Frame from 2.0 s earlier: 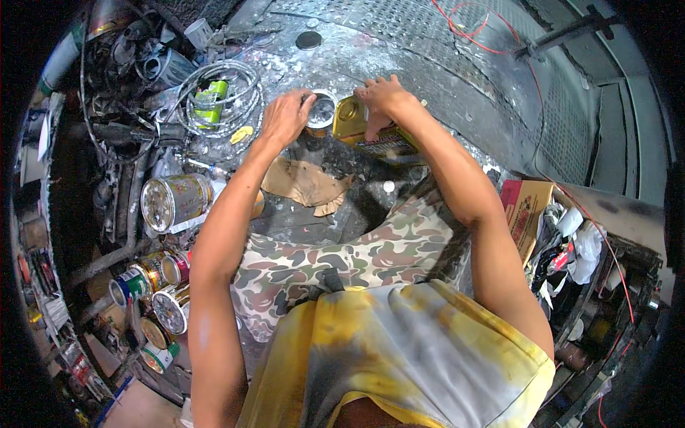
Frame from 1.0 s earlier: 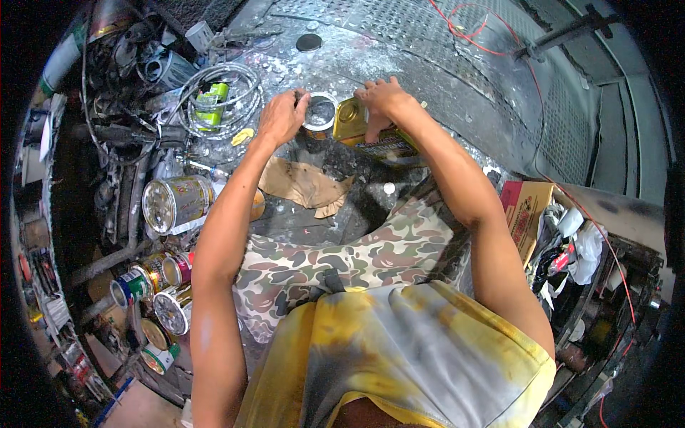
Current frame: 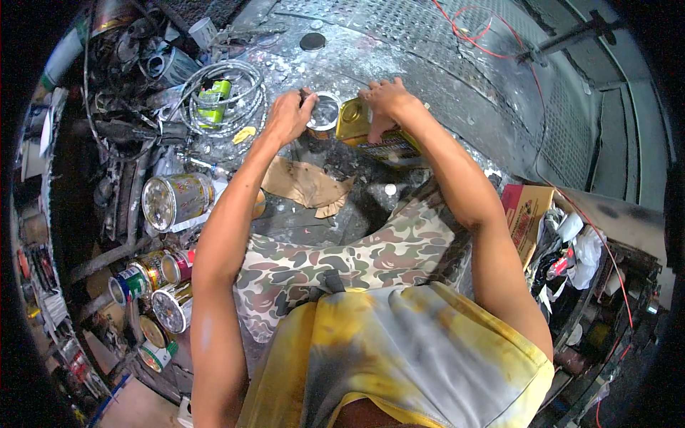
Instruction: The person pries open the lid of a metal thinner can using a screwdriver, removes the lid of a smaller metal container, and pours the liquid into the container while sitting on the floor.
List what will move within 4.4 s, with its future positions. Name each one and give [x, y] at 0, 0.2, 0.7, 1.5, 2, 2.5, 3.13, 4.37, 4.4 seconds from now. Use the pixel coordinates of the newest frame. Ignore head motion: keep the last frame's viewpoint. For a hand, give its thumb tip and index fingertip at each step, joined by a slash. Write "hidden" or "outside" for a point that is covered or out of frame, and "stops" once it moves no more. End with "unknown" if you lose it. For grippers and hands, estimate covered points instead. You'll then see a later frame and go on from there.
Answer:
right hand: [375, 144]/[363, 97] [375, 143]/[362, 96] [375, 143]/[363, 96] [378, 143]/[363, 96] [379, 138]/[362, 94] [376, 135]/[361, 93] [372, 135]/[360, 93] [372, 118]/[363, 96] [372, 115]/[363, 96]

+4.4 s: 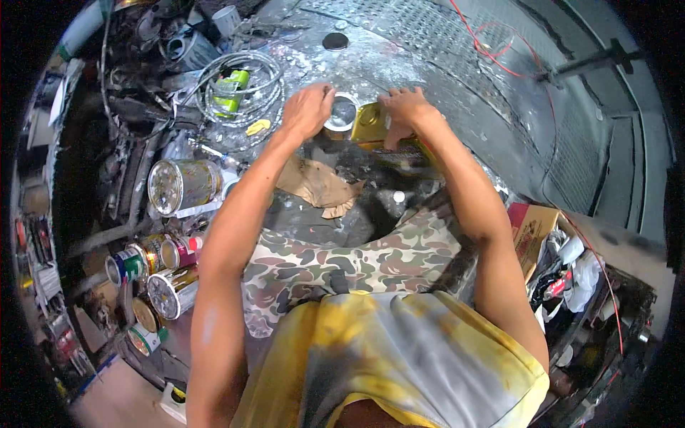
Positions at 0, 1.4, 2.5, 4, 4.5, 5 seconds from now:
flat metal stirring blade: [326, 93] [331, 92] [287, 75] [324, 99] [323, 93] [328, 84]
left hand: [337, 92]/[331, 95] [342, 95]/[334, 98] [290, 67]/[294, 73] [334, 98]/[331, 100] [330, 91]/[324, 95] [333, 85]/[328, 90]
right hand: [388, 120]/[380, 101] [398, 148]/[387, 100] [391, 149]/[379, 100] [391, 149]/[378, 101] [394, 147]/[380, 103] [424, 141]/[404, 89]

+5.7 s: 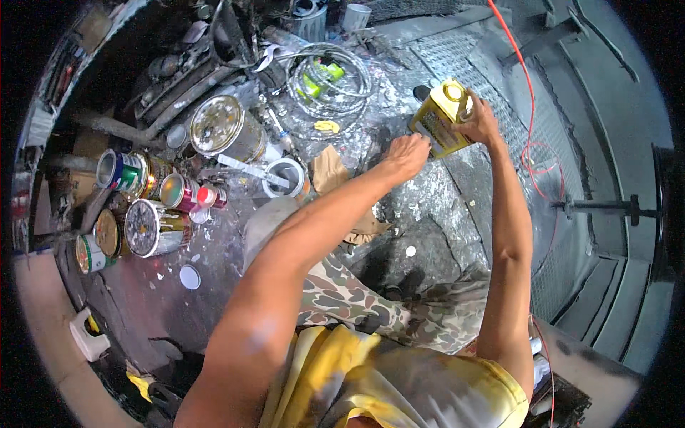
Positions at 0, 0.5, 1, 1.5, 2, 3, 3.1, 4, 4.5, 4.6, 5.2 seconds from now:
yellow rectangular thinner can: [443, 119] [424, 106] [434, 113] stops
flat metal stirring blade: [418, 137] [415, 139] [429, 133] [428, 140] [424, 130] [425, 114] [427, 113] [416, 135] [417, 135] [421, 129] [402, 121]
left hand: [429, 149]/[422, 148] [423, 142]/[418, 141] [431, 140]/[424, 134] [437, 142]/[427, 145] [430, 137]/[422, 129] [431, 94]/[424, 102] [434, 92]/[424, 101] [428, 139]/[408, 140] [428, 134]/[423, 131] [430, 134]/[420, 130] [409, 144]/[401, 123]
right hand: [453, 127]/[468, 88] [430, 114]/[444, 77] [441, 116]/[467, 85] [477, 180]/[492, 173] [442, 203]/[448, 194] [439, 200]/[445, 191] [441, 201]/[446, 192] [431, 161]/[458, 140] [436, 154]/[456, 139] [451, 160]/[460, 151] [437, 140]/[474, 116]

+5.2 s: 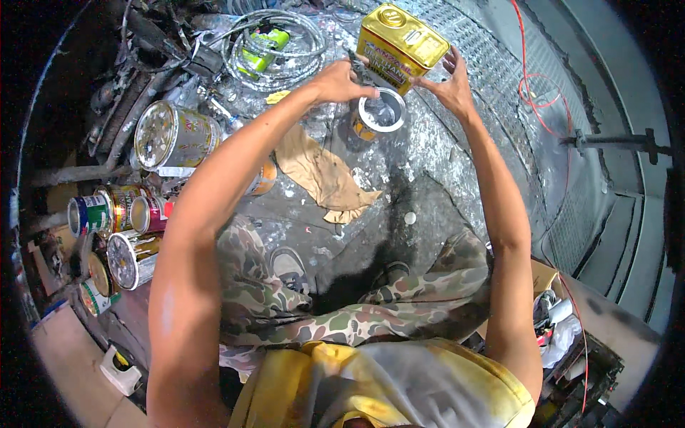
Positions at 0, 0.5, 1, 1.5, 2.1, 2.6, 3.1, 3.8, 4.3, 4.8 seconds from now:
yellow rectangular thinner can: [399, 49] [399, 49] [399, 49] [391, 48] [398, 54] [395, 56] [397, 57] [472, 166] [460, 172] [448, 168]
flat metal stirring blade: [363, 71] [365, 68] [389, 74] [384, 71] [367, 52] [373, 47] [367, 66] [371, 81] stops
left hand: [376, 94]/[364, 73] [375, 71]/[372, 71] [397, 77]/[389, 76] [387, 75]/[378, 76] [373, 35]/[363, 40] [380, 26]/[372, 33] [383, 69]/[355, 75] [387, 75]/[376, 74] stops
right hand: [410, 83]/[451, 48] [412, 77]/[453, 40] [440, 71]/[462, 35] [415, 43]/[407, 32] [443, 44]/[444, 29] [413, 64]/[428, 20] [411, 63]/[417, 20] [506, 171]/[484, 110] [494, 174]/[462, 115] [478, 168]/[445, 112]

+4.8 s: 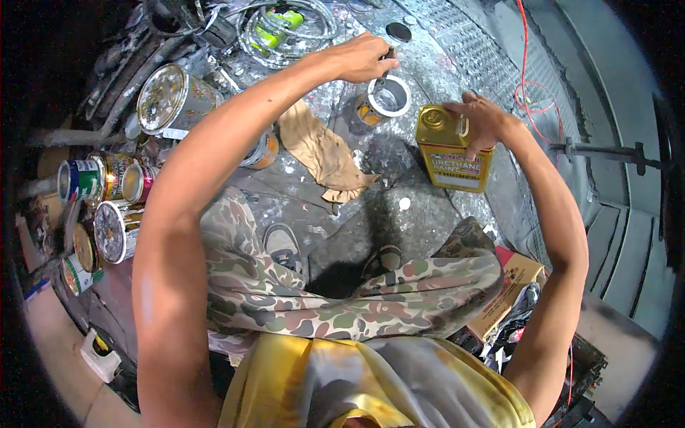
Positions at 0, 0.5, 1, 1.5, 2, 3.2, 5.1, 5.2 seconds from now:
flat metal stirring blade: [385, 64] [397, 68] [398, 62] [397, 68] [401, 62] [402, 66] [401, 76] [404, 75]
left hand: [399, 63]/[391, 61] [405, 74]/[388, 73] [404, 69]/[388, 65] [405, 71]/[397, 71] [406, 70]/[396, 68] [408, 73]/[400, 71] [419, 71]/[408, 66] [414, 81]/[405, 79]
right hand: [475, 157]/[448, 104] [467, 153]/[444, 102] [462, 151]/[440, 101] [458, 149]/[439, 100] stops

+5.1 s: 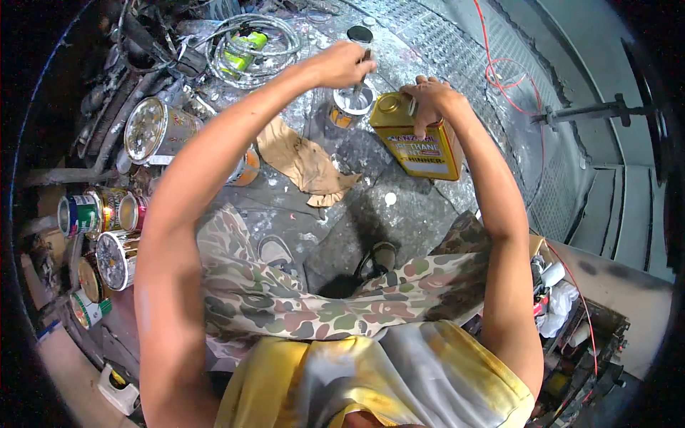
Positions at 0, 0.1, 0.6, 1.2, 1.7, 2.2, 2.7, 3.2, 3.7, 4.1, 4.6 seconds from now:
flat metal stirring blade: [362, 74] [366, 73] [362, 67] [366, 70] [362, 65] [365, 68] [360, 66] [365, 66] [363, 74] [360, 66] [354, 45]
left hand: [377, 66]/[368, 63] [377, 76]/[369, 77] [368, 71]/[361, 67] [374, 73]/[365, 73] [369, 69]/[359, 70] [374, 71]/[363, 70] [368, 69]/[358, 71] [370, 70]/[362, 70] [371, 71]/[366, 73] [367, 70]/[358, 69] [366, 18]/[342, 36]

